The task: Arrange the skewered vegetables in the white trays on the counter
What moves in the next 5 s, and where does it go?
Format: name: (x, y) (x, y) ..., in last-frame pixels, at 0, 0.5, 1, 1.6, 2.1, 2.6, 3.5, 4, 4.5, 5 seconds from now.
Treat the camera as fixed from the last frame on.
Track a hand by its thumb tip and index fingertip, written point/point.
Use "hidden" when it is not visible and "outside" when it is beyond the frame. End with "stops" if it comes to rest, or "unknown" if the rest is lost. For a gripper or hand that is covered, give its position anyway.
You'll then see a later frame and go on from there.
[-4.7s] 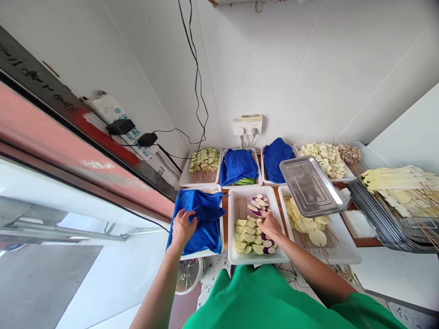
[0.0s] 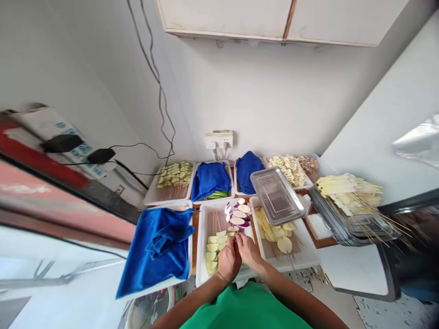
bunch of purple eggplant skewers: (237, 217) (267, 184) (272, 186) (268, 186) stops
bunch of green zucchini skewers: (216, 247) (216, 247) (216, 247) (216, 247) (216, 247) (218, 235) (221, 222) (207, 195) (192, 169) (171, 168)
left hand: (237, 243)/(237, 241) (244, 243)/(248, 233) (215, 249)/(219, 240) (202, 245)/(207, 240) (198, 254)/(203, 250) (196, 262)/(200, 257) (189, 239)/(202, 233) (185, 208)/(196, 205) (169, 183)/(177, 182) (151, 179)/(158, 177)
right hand: (238, 236)/(235, 241) (275, 203)/(273, 211) (282, 200)/(281, 203) (257, 205)/(253, 197) unknown

